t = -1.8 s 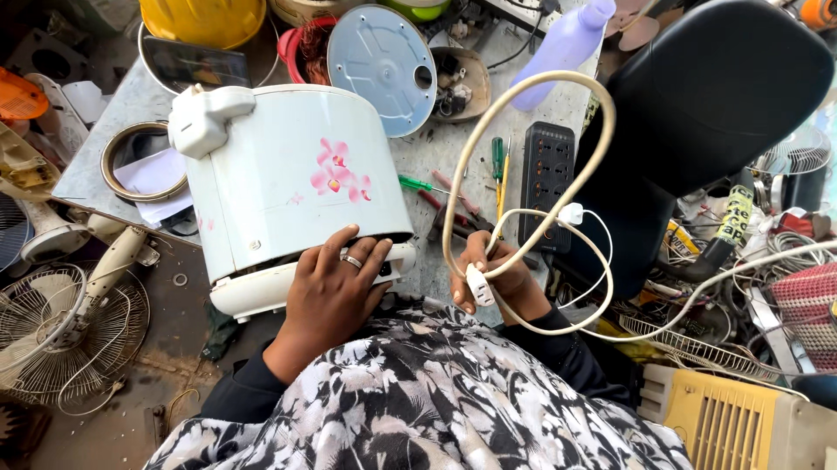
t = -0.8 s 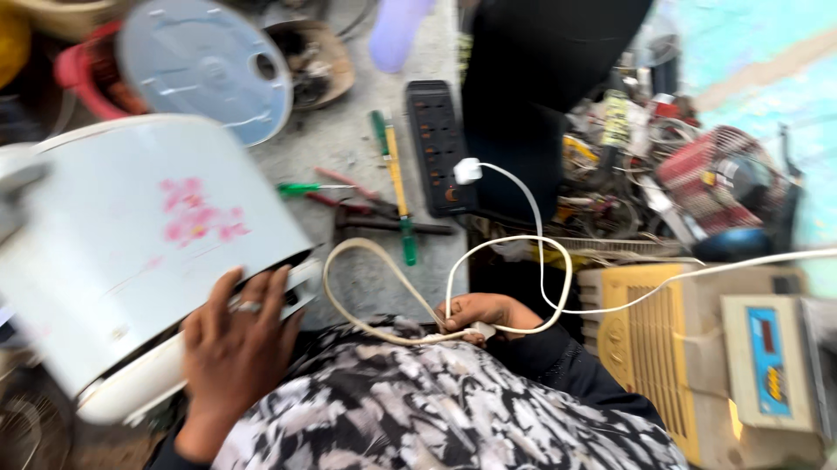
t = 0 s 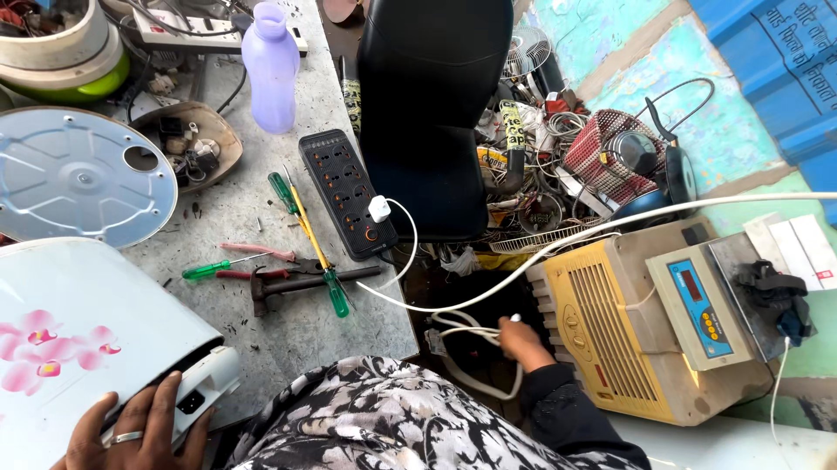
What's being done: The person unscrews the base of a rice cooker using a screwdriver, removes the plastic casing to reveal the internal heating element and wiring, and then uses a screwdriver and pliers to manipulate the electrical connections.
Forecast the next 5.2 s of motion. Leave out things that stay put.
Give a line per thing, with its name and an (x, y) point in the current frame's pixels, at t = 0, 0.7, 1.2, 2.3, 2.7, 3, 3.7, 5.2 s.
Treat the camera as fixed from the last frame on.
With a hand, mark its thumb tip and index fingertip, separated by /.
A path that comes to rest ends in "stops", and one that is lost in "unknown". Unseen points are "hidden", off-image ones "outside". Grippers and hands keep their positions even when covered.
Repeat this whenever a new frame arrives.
cream power cord: (473, 350) (556, 221) hidden hidden hidden hidden hidden hidden
white floral rice cooker body: (85, 333) (82, 324) outside outside outside outside outside outside
round white plastic cooker base: (177, 405) (165, 394) outside (179, 455) (178, 445) (183, 445) (237, 403) (247, 350)
left hand: (188, 426)/(165, 383) (175, 423)/(156, 383) (187, 409)/(142, 370) outside outside outside outside (101, 346)/(144, 294)
right hand: (503, 339)/(503, 330) (547, 239)/(543, 244) (471, 222)/(465, 215) (262, 359)/(223, 336) (273, 341)/(245, 319) (266, 369)/(262, 307) (285, 376)/(279, 367) (302, 404)/(332, 354)

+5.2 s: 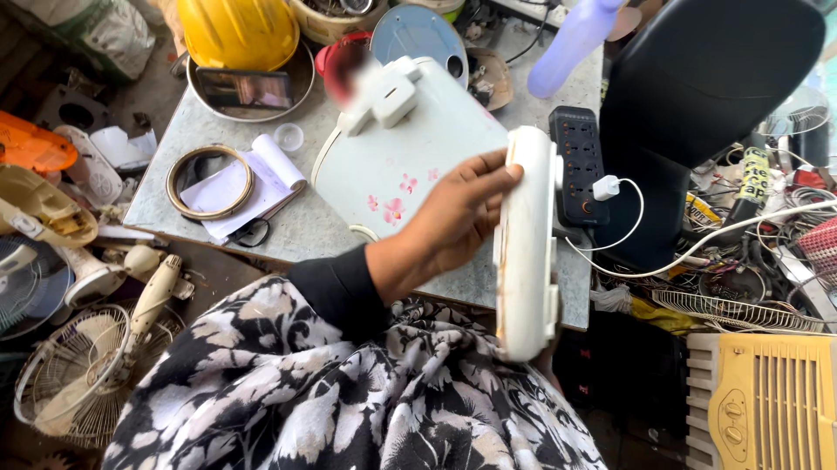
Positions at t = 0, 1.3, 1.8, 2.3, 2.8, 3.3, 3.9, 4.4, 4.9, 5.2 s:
white floral rice cooker body: (399, 154) (399, 154) (399, 154) (399, 154) (426, 182) (422, 206) stops
round white plastic cooker base: (527, 243) (545, 138) (625, 147) (605, 89) (618, 128) (550, 51) (531, 37) (542, 45) (547, 57) (542, 76)
red-handled pliers: (503, 192) (503, 192) (503, 192) (503, 192) (503, 192) (503, 192) (503, 192) (503, 192) (503, 192) (488, 177)
long yellow screwdriver with green handle: (541, 193) (541, 193) (541, 193) (541, 193) (541, 193) (541, 193) (541, 193) (542, 189) (533, 159) (546, 174)
left hand: (515, 169)/(529, 153) (457, 88)/(453, 56) (499, 94)/(504, 65) (484, 55)/(488, 24) (529, 99)/(520, 56) (448, 32)/(439, 21) (423, 24)/(423, 32) (427, 38)/(426, 36) (430, 49)/(427, 47) (429, 61)/(428, 55)
right hand: (507, 320)/(554, 293) (633, 224)/(671, 157) (721, 216)/(726, 161) (614, 185)/(662, 154) (502, 214)/(483, 211) (501, 226)/(484, 221) (520, 223)/(511, 224) (545, 240)/(546, 207) (534, 193)/(533, 174) (504, 184)/(498, 175)

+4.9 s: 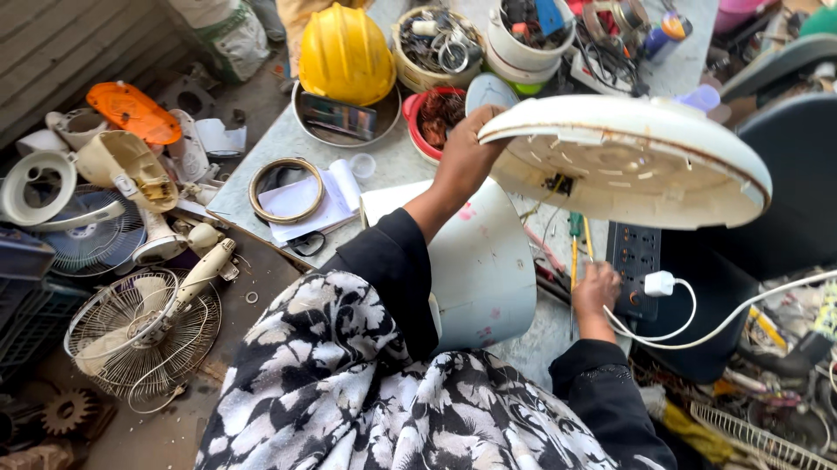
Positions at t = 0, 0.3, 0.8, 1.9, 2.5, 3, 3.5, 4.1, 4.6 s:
round white plastic cooker base: (625, 162) (616, 178) (610, 178) (592, 164) (575, 155) (569, 157) (570, 145) (570, 150) (574, 162)
red-handled pliers: (544, 258) (539, 250) (539, 252) (555, 277) (571, 305) (561, 302) (535, 321) (612, 287) (588, 282)
long yellow screwdriver with green handle: (588, 244) (602, 259) stops
left hand: (514, 130)/(511, 128) (511, 140)/(511, 135) (505, 143)/(506, 133) (487, 138)/(491, 129) (475, 132)/(481, 122) (471, 134)/(478, 123) (468, 125)/(474, 112) (468, 127)/(473, 116) (475, 132)/(479, 125)
right hand: (583, 275)/(585, 256) (554, 258)/(549, 248) (549, 255)/(550, 227) (569, 269)/(574, 262) (570, 297)/(563, 299) (562, 313)/(552, 311) (543, 338)/(535, 332) (633, 307)/(594, 299) (619, 283)/(583, 292)

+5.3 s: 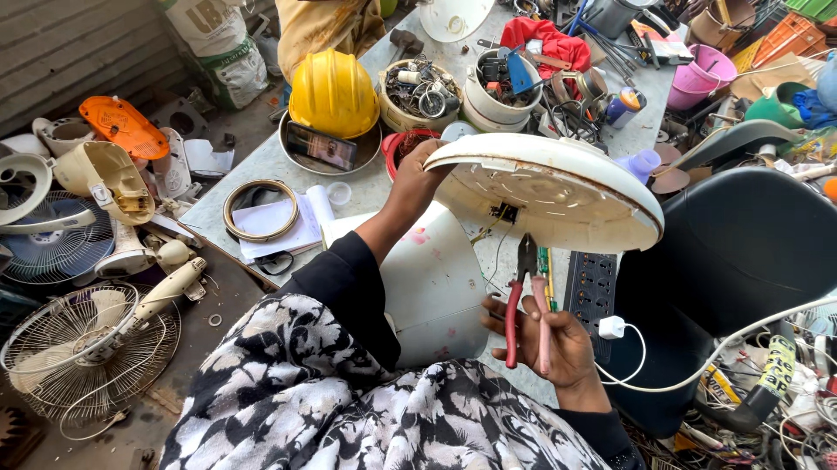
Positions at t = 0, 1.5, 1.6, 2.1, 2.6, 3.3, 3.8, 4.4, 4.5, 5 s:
round white plastic cooker base: (544, 192) (553, 198) (554, 199) (547, 220) (547, 225) (544, 232) (541, 234) (537, 223) (537, 224) (535, 235)
red-handled pliers: (527, 294) (525, 272) (524, 273) (522, 274) (519, 274) (507, 286) (508, 313) (506, 303) (503, 299) (504, 294)
left hand: (456, 158)/(459, 155) (470, 167)/(469, 160) (471, 171)/(468, 161) (476, 188)/(472, 168) (480, 190)/(475, 170) (479, 193)/(476, 173) (474, 194)/(473, 171) (466, 185)/(467, 166) (467, 188)/(469, 167) (472, 194)/(473, 171)
right hand: (550, 316)/(540, 320) (555, 289)/(521, 283) (554, 283)/(524, 285) (584, 274)/(499, 275) (567, 271)/(495, 278) (524, 269)/(491, 294) (510, 303)/(498, 307) (504, 312)/(503, 287) (499, 308)/(499, 282) (517, 285)/(499, 279)

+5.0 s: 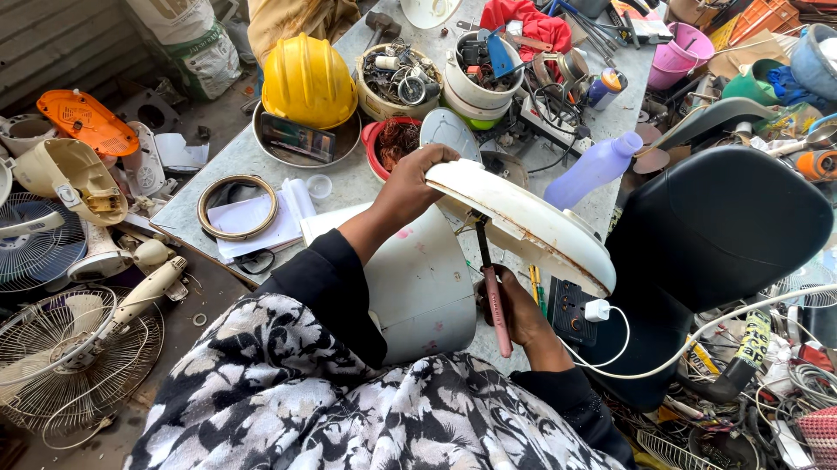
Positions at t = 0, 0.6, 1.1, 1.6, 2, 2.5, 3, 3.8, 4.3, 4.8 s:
white floral rice cooker body: (415, 283) (415, 283) (415, 283) (415, 283) (415, 283) (415, 283) (415, 283) (415, 283) (415, 283) (398, 278)
round white plastic cooker base: (522, 225) (520, 229) (519, 170) (515, 163) (515, 173) (515, 159) (509, 153) (524, 183) (538, 180) (543, 179)
red-handled pliers: (492, 283) (490, 267) (506, 247) (504, 244) (502, 268) (502, 288) (479, 317) (480, 346) (481, 365) (481, 365)
left hand: (457, 184)/(457, 161) (459, 192)/(456, 166) (423, 125)/(429, 121) (422, 120)/(428, 120) (421, 121)/(430, 122) (417, 119)/(424, 122) (415, 113)/(420, 117) (427, 136)/(430, 138) (434, 131)/(444, 132) (438, 126)/(448, 120)
right hand: (505, 274)/(486, 268) (487, 270)/(485, 264) (500, 268)/(513, 249) (501, 266)/(510, 246) (496, 295)/(492, 273) (488, 296)/(498, 271) (474, 321)/(485, 301) (467, 236)/(477, 228) (482, 297)/(486, 291) (459, 339)/(463, 321)

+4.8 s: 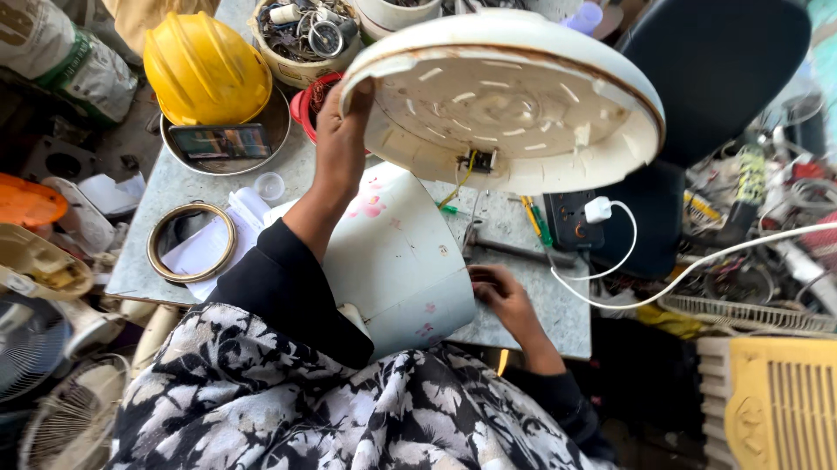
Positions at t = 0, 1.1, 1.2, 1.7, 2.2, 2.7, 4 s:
white floral rice cooker body: (392, 261) (455, 253) (443, 252) (411, 275) stops
round white plastic cooker base: (504, 102) (266, 101) (256, 120) (253, 216) (245, 223) (262, 223) (179, 316)
long yellow screwdriver with green handle: (540, 225) (540, 225) (540, 225) (540, 225) (540, 225) (540, 225) (515, 182)
left hand: (363, 87)/(374, 74) (174, 192)/(193, 155) (176, 211)/(194, 180) (195, 302)/(200, 266) (217, 321)/(196, 287) (239, 324)/(231, 295) (254, 392)/(256, 365)
right hand: (477, 291)/(475, 272) (437, 317)/(449, 295) (428, 336)/(435, 316) (453, 358)/(451, 348) (514, 314)/(520, 302) (530, 313)/(536, 292) (512, 217)/(520, 202)

